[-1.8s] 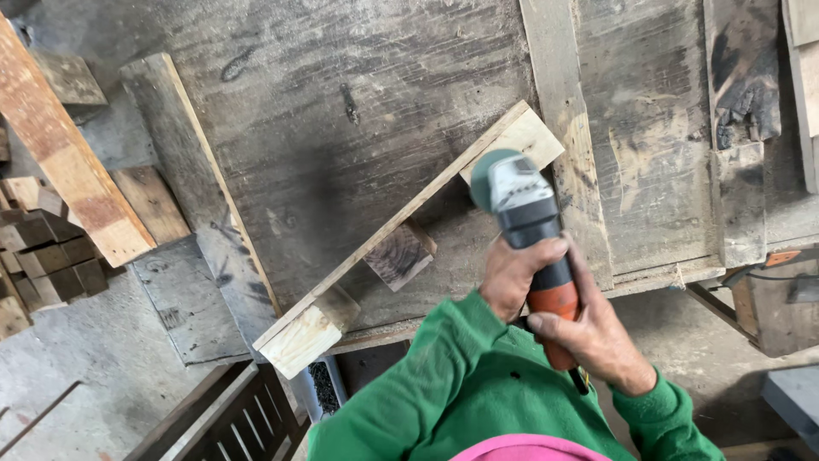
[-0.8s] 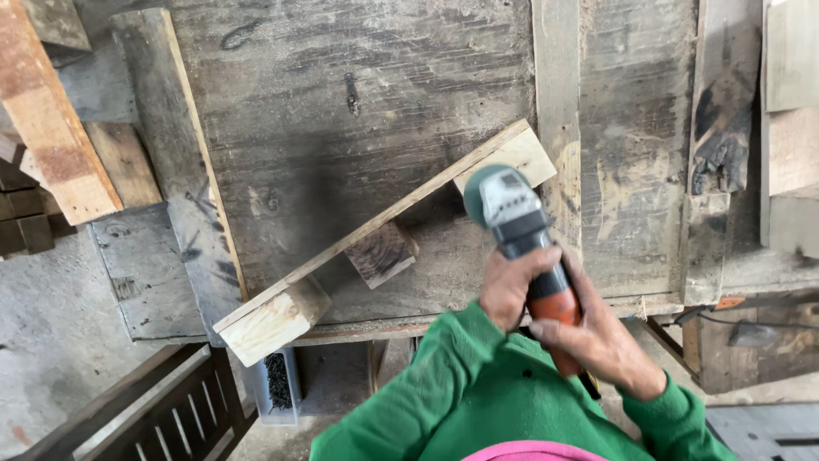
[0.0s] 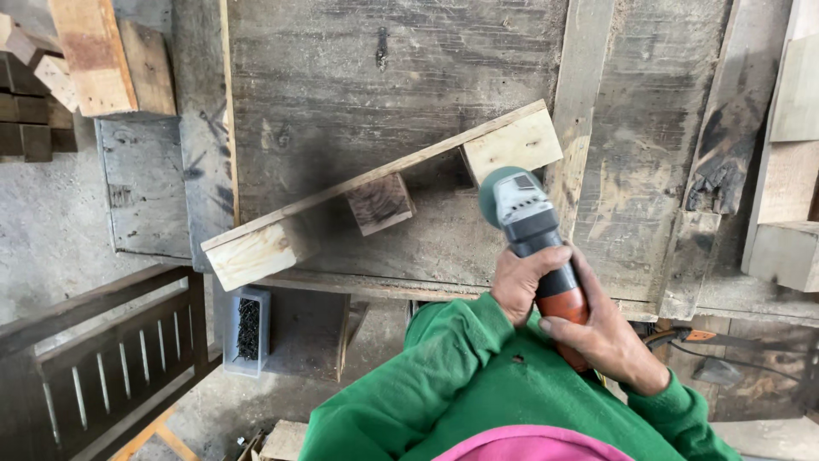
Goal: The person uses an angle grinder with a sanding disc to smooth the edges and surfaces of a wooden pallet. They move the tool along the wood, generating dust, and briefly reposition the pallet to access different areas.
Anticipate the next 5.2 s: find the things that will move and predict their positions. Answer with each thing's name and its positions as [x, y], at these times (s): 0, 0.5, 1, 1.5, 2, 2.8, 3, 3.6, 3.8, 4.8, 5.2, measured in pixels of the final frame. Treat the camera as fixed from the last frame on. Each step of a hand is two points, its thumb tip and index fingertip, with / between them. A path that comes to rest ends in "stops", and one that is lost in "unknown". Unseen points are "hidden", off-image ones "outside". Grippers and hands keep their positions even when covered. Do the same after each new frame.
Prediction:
orange and black angle grinder: [539, 251] [550, 266] [642, 256] [624, 293] [597, 328] [627, 345] [630, 331] [631, 350] [627, 354] [619, 321] [492, 283]
wooden pallet plank with three blocks: [380, 192] [380, 192] [380, 192] [380, 192] [400, 195] [333, 152] [375, 208] [379, 166] [381, 157] [397, 189] [356, 201]
left hand: [561, 252]/[558, 244] [572, 270]/[568, 259] [671, 281]/[663, 265] [635, 345]/[629, 327] [430, 210]/[426, 153] [356, 209]/[361, 199] [444, 331]/[438, 309] [420, 198]/[386, 132] [415, 220]/[386, 133] [414, 214]/[410, 158] [416, 308]/[409, 291]
right hand: [543, 321]/[568, 243] [557, 334]/[576, 256] [610, 323]/[649, 277] [607, 303]/[612, 294] [581, 339]/[581, 326] [609, 357]/[607, 339] [609, 344]/[610, 326] [610, 360]/[607, 337] [605, 368]/[605, 343] [604, 337]/[603, 318] [468, 314]/[489, 277]

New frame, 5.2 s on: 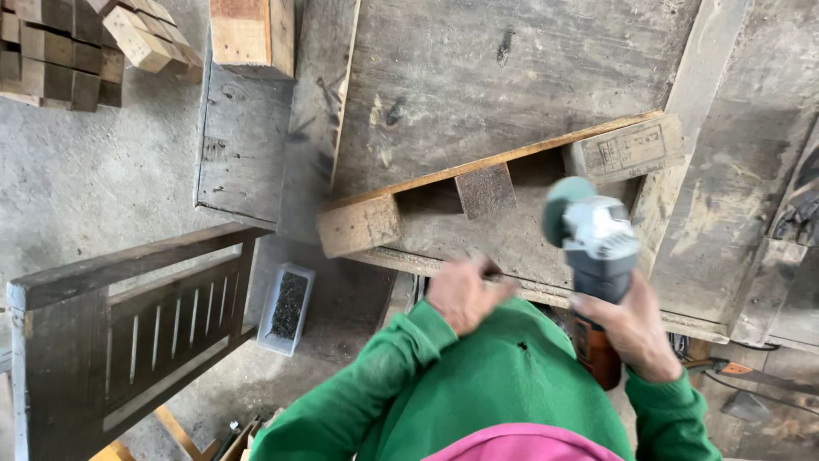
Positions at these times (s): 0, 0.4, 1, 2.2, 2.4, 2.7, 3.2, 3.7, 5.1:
orange and black angle grinder: [599, 273] [533, 255] [515, 248] [560, 244] [552, 241] [537, 240] [533, 260] [543, 270] [585, 274]
left hand: [518, 288]/[492, 274] [559, 260]/[557, 250] [533, 245]/[536, 238] [581, 239]/[579, 236] [573, 237]/[572, 233] [555, 239]/[556, 233] [548, 255]/[548, 243] [560, 271]/[555, 257] [606, 278]/[600, 266]
right hand: [575, 298]/[589, 269] [527, 294]/[546, 250] [511, 314]/[549, 251] [558, 307]/[587, 240] [554, 309]/[585, 240] [544, 310]/[567, 238] [545, 323]/[562, 248] [558, 338]/[573, 260] [596, 344]/[609, 265]

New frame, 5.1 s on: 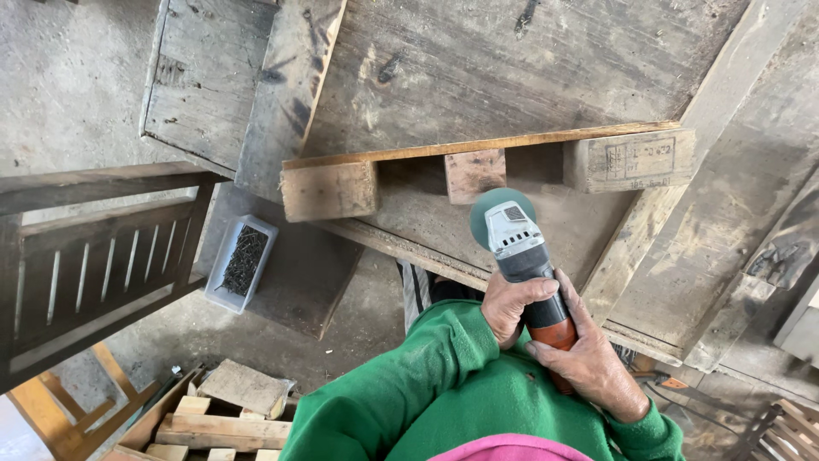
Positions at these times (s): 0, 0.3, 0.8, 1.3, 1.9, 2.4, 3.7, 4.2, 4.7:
orange and black angle grinder: [531, 275] [539, 266] [515, 270] [534, 241] [536, 249] [532, 236] [551, 258] [513, 261] [530, 282]
left hand: [550, 283]/[547, 270] [562, 272]/[558, 257] [535, 277]/[533, 265] [555, 257]/[554, 250] [560, 259]/[562, 253] [553, 239]/[556, 237] [570, 260]/[572, 252] [526, 265]/[524, 248] [553, 289]/[554, 277]
right hand: [529, 347]/[557, 270] [534, 339]/[569, 265] [513, 344]/[546, 271] [528, 327]/[565, 259] [530, 326]/[568, 256] [530, 318]/[565, 244] [557, 331]/[582, 254] [521, 335]/[541, 251] [511, 345]/[558, 279]

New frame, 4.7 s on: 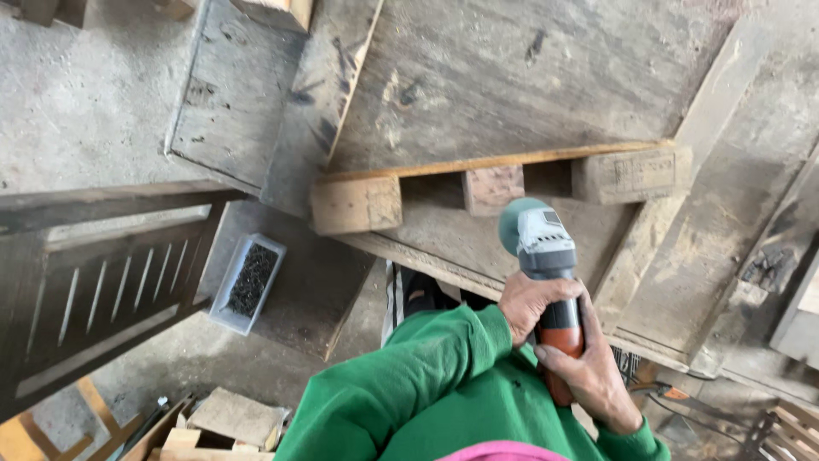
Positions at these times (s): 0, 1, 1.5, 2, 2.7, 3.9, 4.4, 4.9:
orange and black angle grinder: [550, 282] [364, 249] [375, 240] [345, 243] [336, 294] [402, 287] [427, 281] [353, 283]
left hand: [575, 286]/[572, 275] [367, 250]/[377, 240] [375, 237]/[390, 229] [347, 243]/[360, 236] [337, 294]/[349, 280] [409, 294]/[415, 279] [439, 292]/[447, 279] [353, 286]/[367, 272]
right hand: [538, 343]/[574, 278] [375, 323]/[402, 244] [376, 307]/[409, 230] [352, 317]/[383, 239] [351, 364]/[369, 279] [407, 357]/[430, 279] [425, 356]/[458, 283] [367, 358]/[392, 275]

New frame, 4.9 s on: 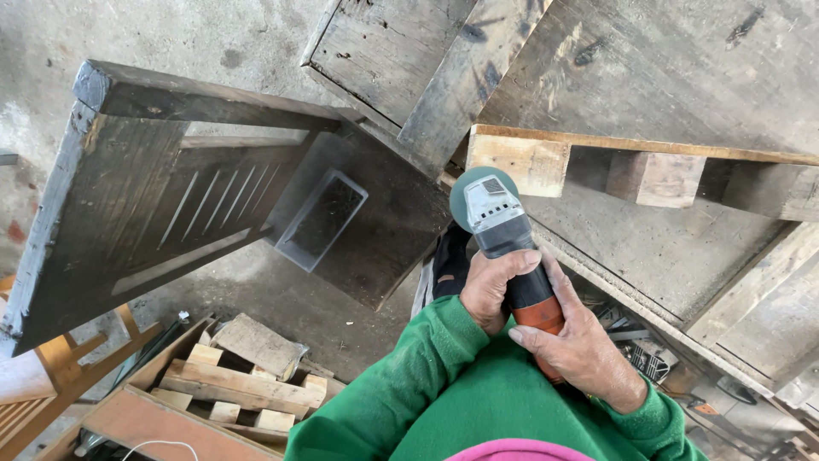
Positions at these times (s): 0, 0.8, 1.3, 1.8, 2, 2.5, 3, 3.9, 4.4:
orange and black angle grinder: [512, 254] [564, 261] [588, 254] [585, 238] [578, 250] [574, 268] [568, 234] [574, 237] [580, 255]
left hand: [529, 256]/[533, 245] [591, 267]/[585, 256] [620, 258]/[618, 254] [619, 243]/[617, 237] [612, 253]/[606, 243] [609, 274]/[606, 262] [597, 233]/[600, 233] [603, 244]/[603, 240] [618, 259]/[614, 251]
right hand: [515, 334]/[544, 254] [557, 336]/[591, 267] [578, 330]/[614, 269] [574, 315]/[613, 251] [569, 325]/[601, 261] [564, 343]/[599, 277] [563, 308]/[593, 241] [567, 315]/[597, 250] [576, 327]/[602, 262]

